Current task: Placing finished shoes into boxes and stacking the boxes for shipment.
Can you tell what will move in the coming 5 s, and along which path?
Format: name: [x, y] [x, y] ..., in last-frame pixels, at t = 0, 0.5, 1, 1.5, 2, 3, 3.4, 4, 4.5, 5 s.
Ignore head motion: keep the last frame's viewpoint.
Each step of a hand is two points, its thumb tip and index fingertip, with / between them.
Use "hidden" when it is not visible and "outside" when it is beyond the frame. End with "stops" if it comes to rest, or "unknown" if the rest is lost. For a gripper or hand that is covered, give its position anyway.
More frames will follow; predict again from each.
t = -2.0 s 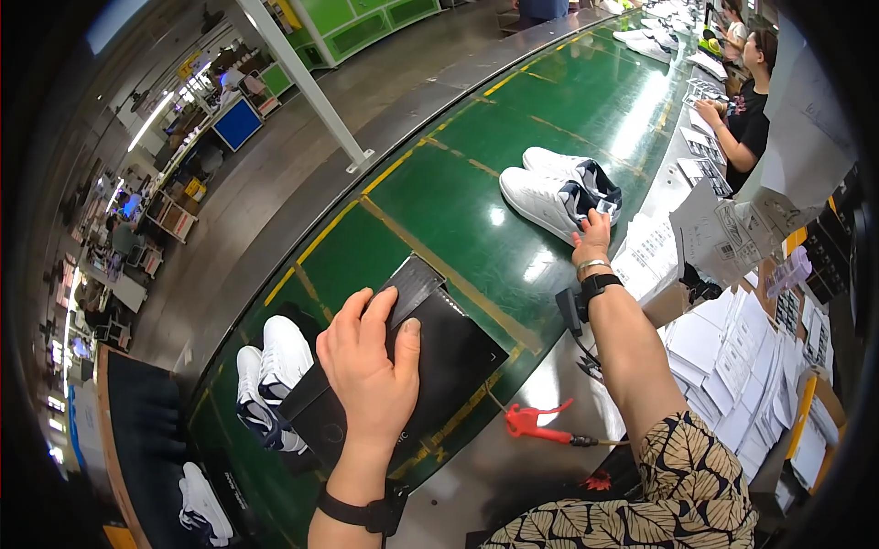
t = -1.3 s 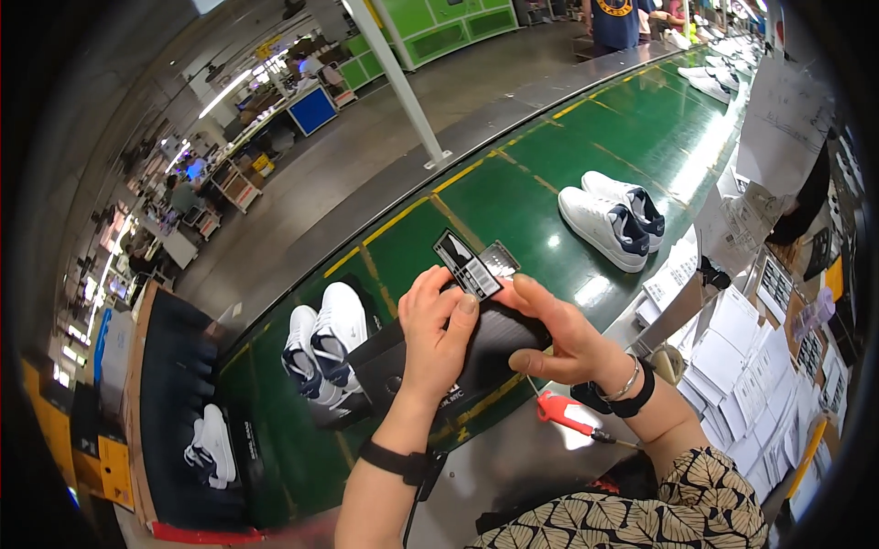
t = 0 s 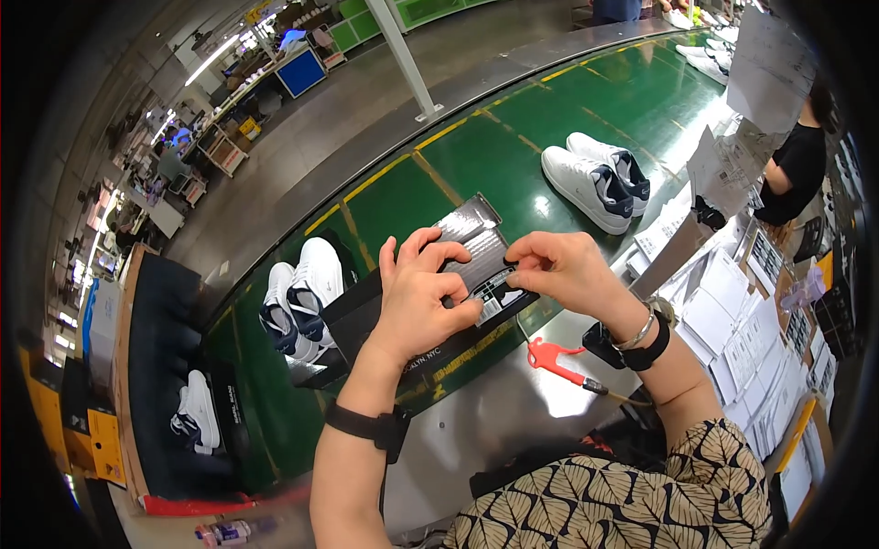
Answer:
black shoe box: [426, 309] [420, 312] [406, 319] [410, 305] [399, 295] [384, 288] [385, 291] [382, 295] [379, 306] [375, 313]
barcode label sticker: [494, 291] [489, 297] [472, 314] [450, 308] [430, 303] [389, 306] [392, 315] [389, 329] [384, 341] [377, 345]
small black thread snips: hidden hidden hidden [631, 323] [618, 327] [603, 332] [572, 252] [558, 224] [554, 226] [550, 230]
left hand: [472, 310]/[453, 310] [468, 314]/[449, 315] [449, 290]/[433, 281] [408, 272]/[401, 256] [383, 263]/[372, 244] [345, 260]/[335, 242] [347, 270]/[336, 255] [343, 286]/[331, 270] [336, 296]/[325, 281] [331, 301]/[321, 285]
right hand: [517, 278]/[518, 258] [512, 284]/[505, 265] [487, 318]/[475, 282] [457, 356]/[430, 324] [579, 305]/[579, 279] [611, 343]/[610, 330] [571, 240]/[563, 248] [562, 216]/[555, 227] [558, 220]/[550, 231] [553, 225]/[545, 236]

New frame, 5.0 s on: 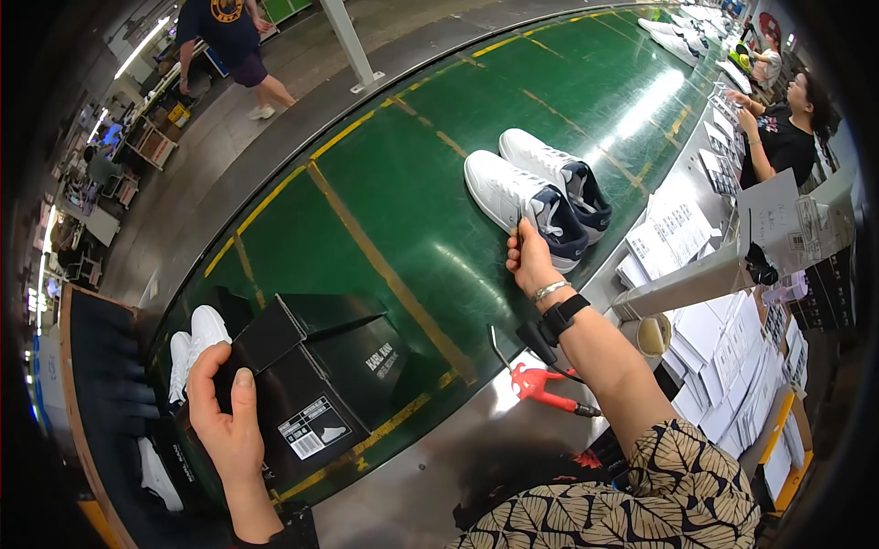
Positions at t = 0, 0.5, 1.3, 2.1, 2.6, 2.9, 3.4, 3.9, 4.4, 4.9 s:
black shoe box: [302, 382] [302, 386] [302, 395] [305, 403] [296, 415] [298, 418] [301, 422] [305, 422] [302, 397] [379, 323]
barcode label sticker: [313, 427] [306, 435] [305, 454] [311, 465] [310, 467] [309, 470] [308, 473] [311, 477] [302, 458] hidden
small black thread snips: [519, 228] [516, 232] [508, 238] [500, 257] [512, 225] [503, 218] [503, 222] [550, 253] [587, 284] [612, 307]
red air blow gun: [540, 387] [540, 387] [540, 387] [540, 387] [540, 387] [540, 387] [540, 387] [540, 387] [540, 387] [567, 317]
left hand: [241, 375]/[224, 351] [236, 382]/[219, 359] [236, 407]/[218, 383] [244, 427]/[226, 405] [241, 427]/[221, 406] unknown
right hand: [521, 220]/[512, 234] [520, 225]/[510, 236] [516, 230]/[503, 241] [493, 249]/[492, 257] [525, 232]/[525, 218] [519, 216]/[518, 209] [515, 223]/[514, 213] [551, 265]/[550, 246] [579, 344]/[581, 319] [562, 342]/[557, 301]

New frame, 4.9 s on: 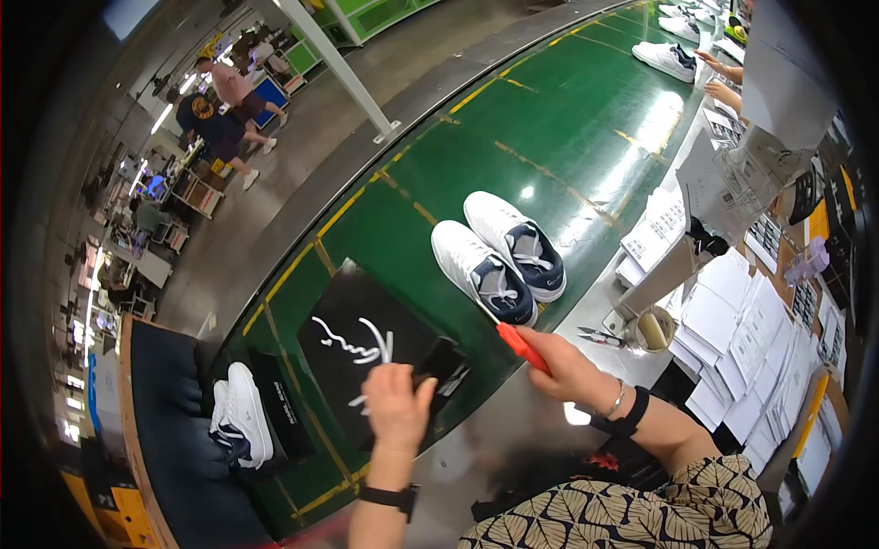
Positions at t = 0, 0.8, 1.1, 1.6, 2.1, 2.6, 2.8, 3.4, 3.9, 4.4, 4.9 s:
black shoe box: [374, 357] [387, 383] stops
white and navy sneaker: [482, 273] [475, 271] [466, 273] [461, 289] [309, 356] [310, 383] stops
white and navy sneaker: [515, 244] [515, 244] [509, 249] [471, 224] [357, 344] [361, 350] [364, 350] [360, 354] stops
red air blow gun: [522, 346] [583, 347] [593, 350] [579, 375] [537, 439] [507, 399] [519, 408] stops
left hand: [425, 383]/[404, 366] [511, 328]/[498, 302] [535, 318]/[520, 286] [464, 239]/[456, 247] [376, 417]/[354, 404] [369, 388]/[359, 371] [374, 390]/[368, 375] [367, 381]/[363, 379] [370, 391]/[367, 382] [367, 393]/[364, 382] [375, 402]/[377, 397]
right hand: [531, 372]/[520, 331] [589, 363]/[580, 323] [593, 372]/[586, 341] [572, 395]/[565, 374] [536, 454]/[524, 436] [519, 404]/[512, 380] [447, 384]/[437, 374] [362, 359]/[358, 353] [358, 365]/[357, 363] [353, 344]/[350, 342] [366, 364]/[364, 365]

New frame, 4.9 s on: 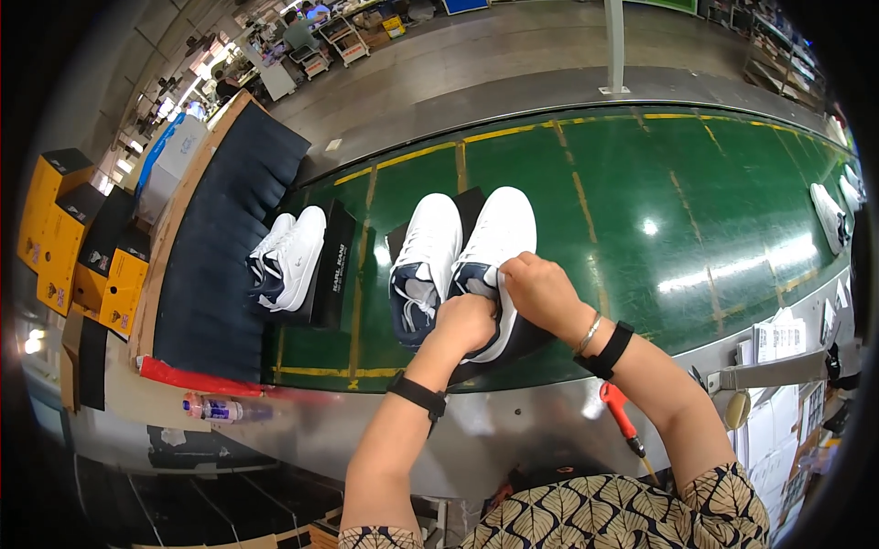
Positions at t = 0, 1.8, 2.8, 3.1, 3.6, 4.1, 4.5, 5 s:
white and navy sneaker: [424, 266] [407, 264] [359, 256] [362, 278] stops
white and navy sneaker: [494, 268] [472, 273] [412, 257] [405, 265] stops
left hand: [488, 316]/[489, 313] [432, 298]/[427, 281] [378, 269]/[368, 259] [440, 397]/[438, 387] [561, 471]/[564, 460] [504, 491]/[512, 475] [537, 537]/[549, 529] outside
right hand: [516, 276]/[513, 276] [454, 332]/[451, 320] [608, 428]/[605, 421] [587, 427]/[580, 421] [534, 463]/[527, 451] [441, 519]/[438, 497] [430, 505]/[437, 487] [491, 539]/[493, 520]

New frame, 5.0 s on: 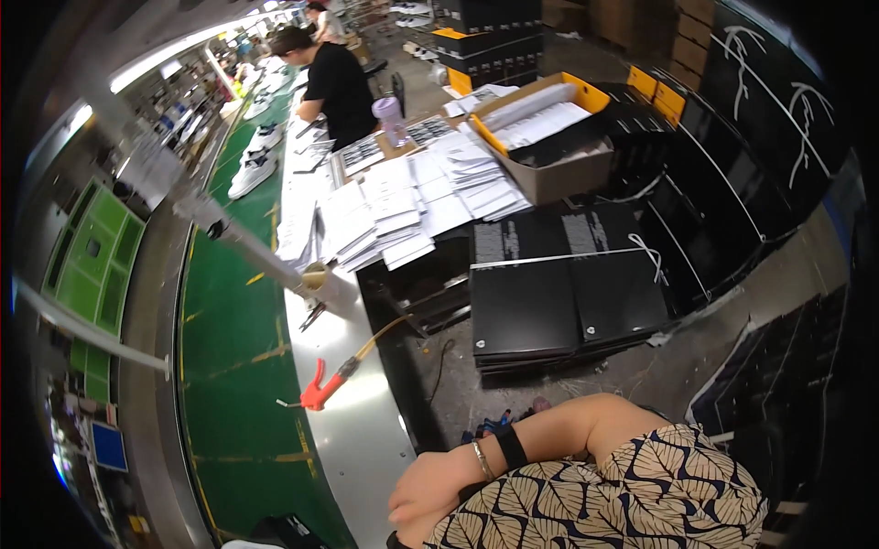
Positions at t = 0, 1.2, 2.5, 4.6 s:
strapped bundle of black shoe boxes: [566, 288] [562, 286] [576, 329] [674, 323]
white tie strap: [566, 257] [566, 257] [563, 314] [641, 325]
left hand: [484, 455]/[482, 446] [586, 407]/[577, 391] [485, 373]/[489, 372] [471, 320]/[484, 325]
right hand: [399, 517]/[406, 508] [570, 338]/[566, 332] [618, 283]/[617, 275] unknown

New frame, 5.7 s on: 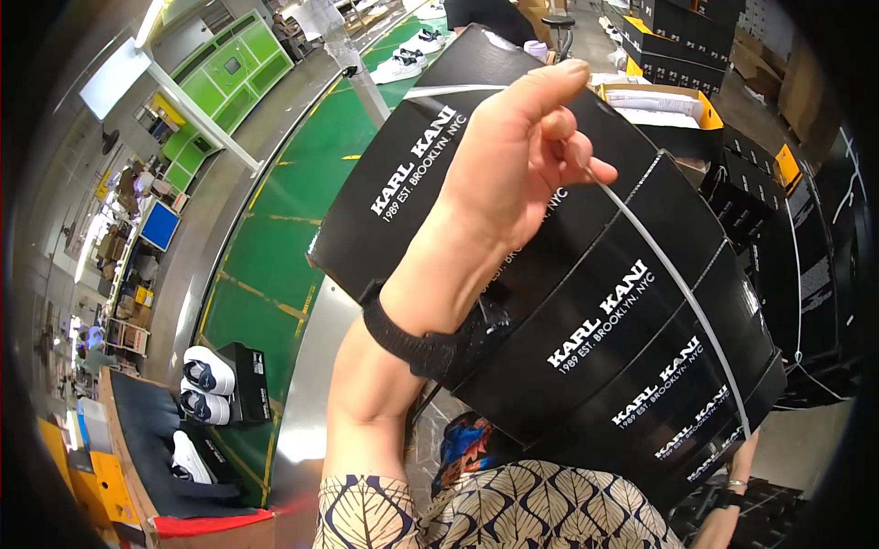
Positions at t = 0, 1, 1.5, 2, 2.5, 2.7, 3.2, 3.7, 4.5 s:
strapped bundle of black shoe boxes: [577, 281] [320, 214] [152, 332] [158, 368] [164, 393] [139, 414] [150, 414] [161, 417] [161, 417]
white tie strap: [659, 254] hidden [160, 485] hidden hidden hidden [180, 405] [238, 515] [210, 404]
right hand: [745, 420]/[741, 412] [609, 349]/[556, 345] [472, 389]/[468, 366] [411, 329]/[415, 331] [372, 302]/[368, 302] [356, 380]/[358, 374] [360, 409]/[357, 405] [362, 377]/[363, 378] [348, 346]/[343, 353]

